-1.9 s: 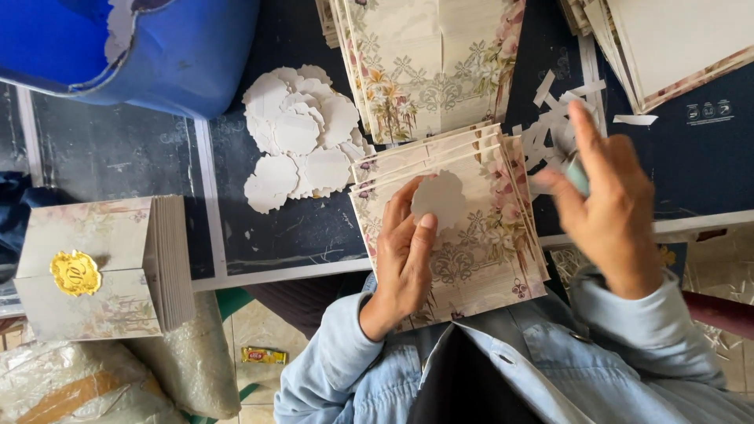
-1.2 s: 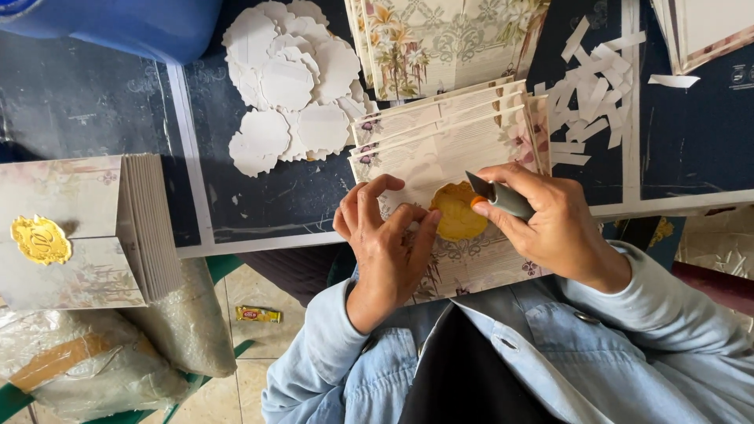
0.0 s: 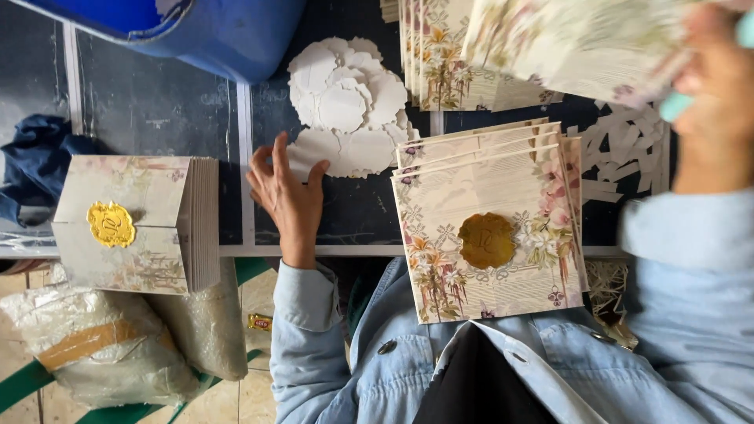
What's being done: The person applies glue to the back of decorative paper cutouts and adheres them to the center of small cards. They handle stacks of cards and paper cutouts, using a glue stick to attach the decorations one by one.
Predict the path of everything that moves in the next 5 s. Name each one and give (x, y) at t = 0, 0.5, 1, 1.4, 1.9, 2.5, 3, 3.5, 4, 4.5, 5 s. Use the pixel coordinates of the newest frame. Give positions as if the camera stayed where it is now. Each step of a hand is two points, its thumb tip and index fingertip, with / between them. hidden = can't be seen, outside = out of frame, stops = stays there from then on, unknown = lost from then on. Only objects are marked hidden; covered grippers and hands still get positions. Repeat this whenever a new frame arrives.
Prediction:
mint green craft knife: (676, 106) (607, 219) (532, 223) (525, 222) (515, 220) (527, 223) (536, 225) (573, 197) (520, 183) (608, 57) (565, 133)
gold paper seal: (313, 151) (317, 167) (405, 173) (485, 202) (496, 193) (498, 177) (510, 187) (526, 199) (486, 203) (493, 230) (493, 230)
floral gatefold card: (580, 38) (499, 223) (489, 222) (489, 222) (489, 222) (489, 222) (489, 222) (489, 222) (489, 222) (486, 203) (493, 224)
left hand: (324, 163)/(288, 139) (319, 158)/(296, 164) (398, 199)/(402, 180) (490, 226)/(507, 211) (500, 218)/(505, 234) (488, 200)/(485, 191) (489, 217)/(481, 185) (500, 192)/(485, 197) (468, 202)/(454, 209) (463, 201)/(415, 143) (453, 168)/(448, 151)
right hand: (686, 23)/(705, 32) (567, 224)/(612, 236) (529, 240)/(530, 189) (507, 227)/(504, 180) (516, 235)/(522, 180) (616, 175)/(665, 117) (541, 212)/(554, 214) (533, 197)/(543, 173) (496, 194)/(512, 174) (540, 75)/(608, 48) (520, 148)/(554, 121)

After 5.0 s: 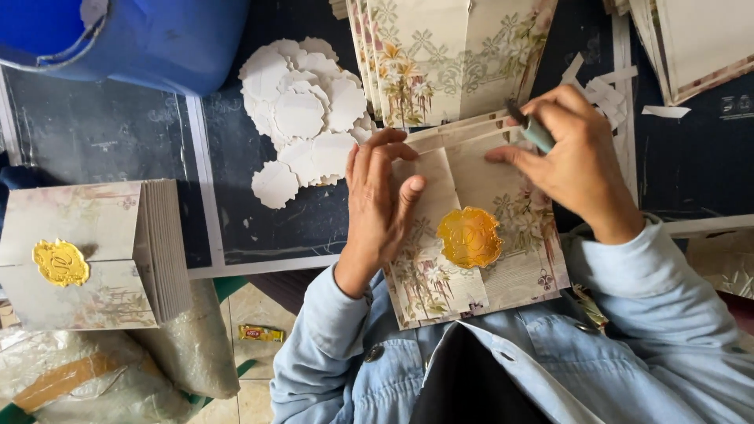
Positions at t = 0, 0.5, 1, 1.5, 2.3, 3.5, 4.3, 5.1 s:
mint green craft knife: (534, 131) (616, 47) (596, 216) (573, 229) (521, 258) (551, 34) (600, 212) (605, 174)
gold paper seal: (275, 185) (272, 188) (270, 191) (450, 208) (462, 226) (463, 235) hidden hidden
gold paper seal: hidden hidden (299, 114) (299, 114) (299, 114) (299, 114) (270, 117) (468, 198)
floral gatefold card: (464, 49) (494, 38) (476, 217) (464, 230) (464, 230) (464, 230) hidden hidden
floral gatefold card: hidden hidden (454, 53) (454, 53) (454, 53) (459, 36) (466, 235) (466, 235)
left hand: (420, 184)/(415, 162) (307, 175)/(281, 153) (274, 196)/(260, 199) (455, 234)/(460, 233) (452, 234)/(447, 208) (319, 117)/(266, 110) (273, 114)/(251, 108) (456, 218)/(443, 242)
right hand: (490, 149)/(521, 119) (578, 68)/(584, 37) (561, 230)/(573, 213) (472, 244)/(452, 208) (506, 233)/(499, 221) (493, 49)/(538, 30) (560, 230)/(587, 194) (582, 168)/(587, 117)

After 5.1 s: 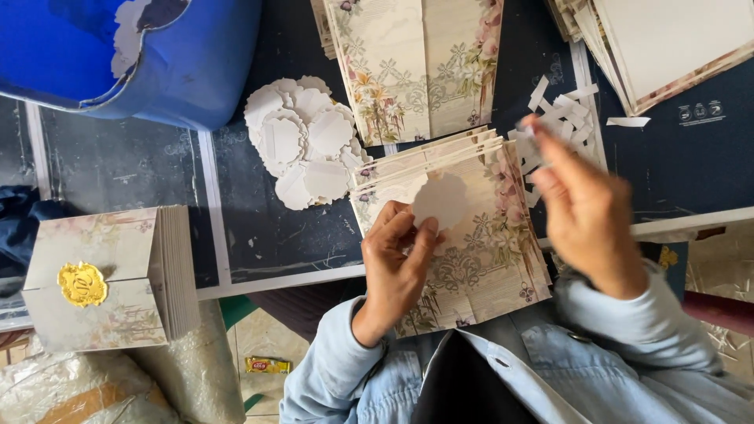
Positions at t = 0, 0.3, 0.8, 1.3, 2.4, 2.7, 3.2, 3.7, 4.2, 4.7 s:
mint green craft knife: (565, 178) (565, 164) (516, 232) (491, 231) (606, 41) (616, 172) (456, 230) (474, 242) (490, 253) (510, 228)
gold paper seal: (439, 201) (441, 199) (456, 239) (451, 243) (456, 245) hidden hidden hidden hidden hidden
gold paper seal: (326, 179) (326, 179) (326, 179) (326, 179) (315, 185) (297, 180) (453, 219) (451, 215) (455, 216) (459, 236)
floral gatefold card: (422, 59) (422, 59) (422, 59) (422, 59) (486, 61) (487, 176) (441, 236) stops
left hand: (431, 221)/(422, 244) (434, 217)/(420, 175) (433, 241)/(423, 234) (436, 239)/(415, 229) (317, 182)/(300, 191) (297, 194)/(297, 180) (449, 242)/(448, 228) (449, 233)/(450, 220) (450, 230)/(433, 184) (433, 235)/(421, 242)
right hand: (539, 172)/(536, 128) (536, 185)/(567, 115) (479, 241)/(477, 217) (468, 241)/(474, 215) (561, 34)/(583, 26) (567, 183)/(585, 169) (463, 245)/(451, 207) (474, 243)/(457, 204) (487, 230)/(486, 200) (471, 232)/(481, 215)

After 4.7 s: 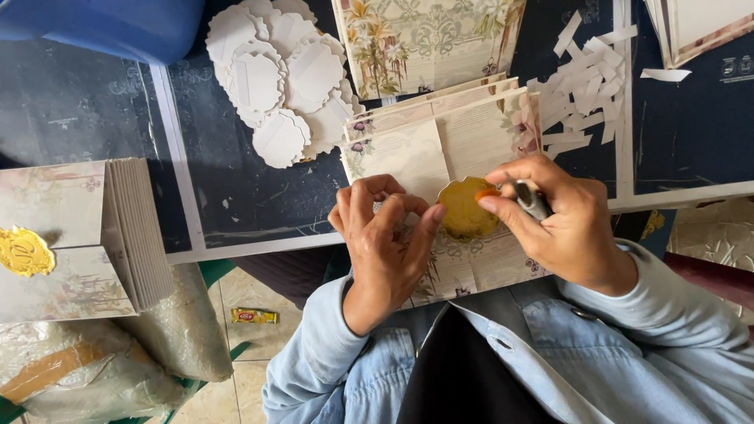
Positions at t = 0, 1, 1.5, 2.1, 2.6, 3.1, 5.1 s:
mint green craft knife: (531, 200) outside (655, 88) (455, 199) (591, 112) (556, 191) hidden
stack of floral cards: (445, 193) (445, 193) (445, 193) (445, 193) (445, 193) (445, 193) (480, 169)
gold paper seal: (280, 137) (280, 137) (262, 144) (432, 184) (456, 189) (478, 194) (481, 171)
floral gatefold card: (436, 31) (436, 31) outside (453, 201) (453, 201) (453, 201) (483, 168)
left hand: (441, 206)/(425, 213) (294, 148)/(249, 153) (277, 145)/(262, 148) (423, 200)/(428, 193) (447, 212)/(446, 159) (450, 201)/(440, 189) (385, 199)/(332, 156)
right hand: (483, 203)/(498, 184) outside outside/(668, 37) (466, 215)/(461, 183) (586, 127)/(634, 50) (503, 198)/(513, 179) (589, 179)/(561, 155)

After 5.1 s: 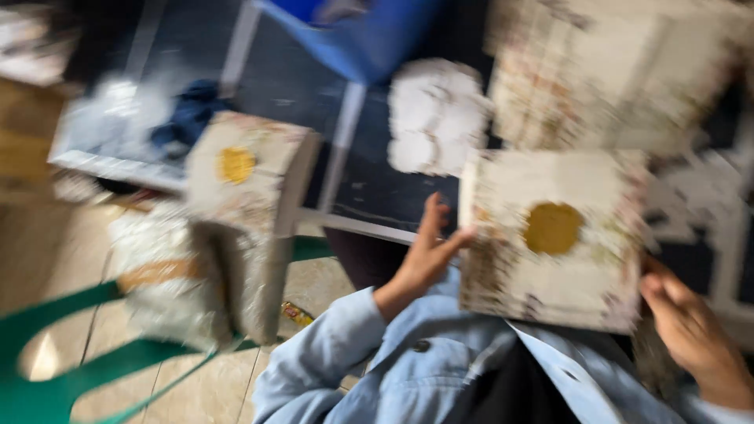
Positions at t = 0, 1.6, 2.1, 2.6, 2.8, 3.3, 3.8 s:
stack of floral cards: (551, 238) (593, 206) (538, 200) (494, 194) (486, 199) (395, 204) (160, 221)
gold paper seal: (551, 227) hidden hidden hidden hidden (382, 216) (142, 216)
floral gatefold card: (554, 238) hidden hidden hidden hidden (395, 204) (146, 221)
right hand: (650, 278)/(629, 257) (594, 292)/(687, 182) (569, 277)/(619, 192) (572, 275)/(617, 190) (573, 275)/(609, 200) (530, 277)/(523, 198) (497, 242)/(482, 195)

